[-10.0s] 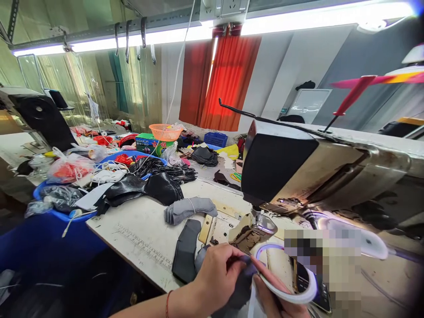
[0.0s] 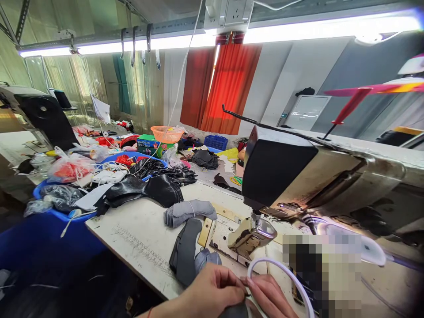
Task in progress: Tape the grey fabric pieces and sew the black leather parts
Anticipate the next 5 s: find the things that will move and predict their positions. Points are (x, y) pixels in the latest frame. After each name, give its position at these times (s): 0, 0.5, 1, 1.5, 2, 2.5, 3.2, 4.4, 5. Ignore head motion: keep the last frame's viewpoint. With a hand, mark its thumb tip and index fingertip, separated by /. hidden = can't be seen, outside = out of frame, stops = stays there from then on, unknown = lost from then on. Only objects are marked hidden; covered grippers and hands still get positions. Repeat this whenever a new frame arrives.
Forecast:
white tape roll: (280, 290) (261, 294) (280, 302) (263, 294) (261, 296) (272, 305) (264, 293) stops
grey fabric piece: (237, 311) (223, 313) (226, 312) (239, 317) outside (240, 317) outside outside (237, 317)
left hand: (249, 297)/(243, 301) (226, 303)/(225, 307) (237, 291)/(234, 296) (230, 305)/(224, 310) (228, 306)/(219, 311) (242, 290)/(234, 297) (233, 306)/outside (234, 305)/(239, 314) (234, 295)/(230, 295)
right hand: (251, 298)/(245, 279) (233, 304)/(226, 283) (245, 309)/(239, 291) (234, 303)/(232, 281) (235, 301)/(226, 282) (242, 312)/(234, 286) (238, 308)/(231, 282) (239, 312)/(234, 283) (237, 302)/(233, 287)

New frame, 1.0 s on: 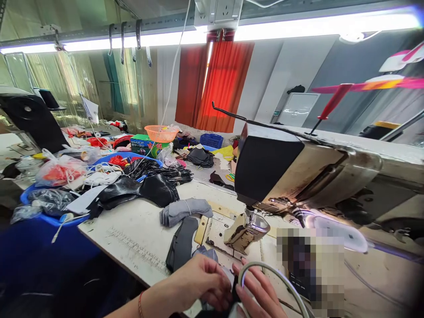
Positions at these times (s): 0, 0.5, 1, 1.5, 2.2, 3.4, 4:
white tape roll: (273, 293) (257, 287) (255, 289) (266, 297) (258, 286) stops
grey fabric piece: (222, 307) (234, 311) (231, 313) (235, 311) (237, 312) (229, 313) (232, 311)
left hand: (232, 286)/(230, 291) (225, 300)/(220, 305) (223, 301)/(215, 306) (237, 284)/(230, 292) (228, 300)/(230, 315) (229, 300)/(234, 308) (229, 290)/(225, 290)
right hand: (241, 302)/(233, 286) (230, 298)/(227, 277) (230, 296)/(221, 277) (237, 306)/(229, 281) (233, 302)/(226, 277) (235, 306)/(230, 278) (233, 296)/(228, 283)

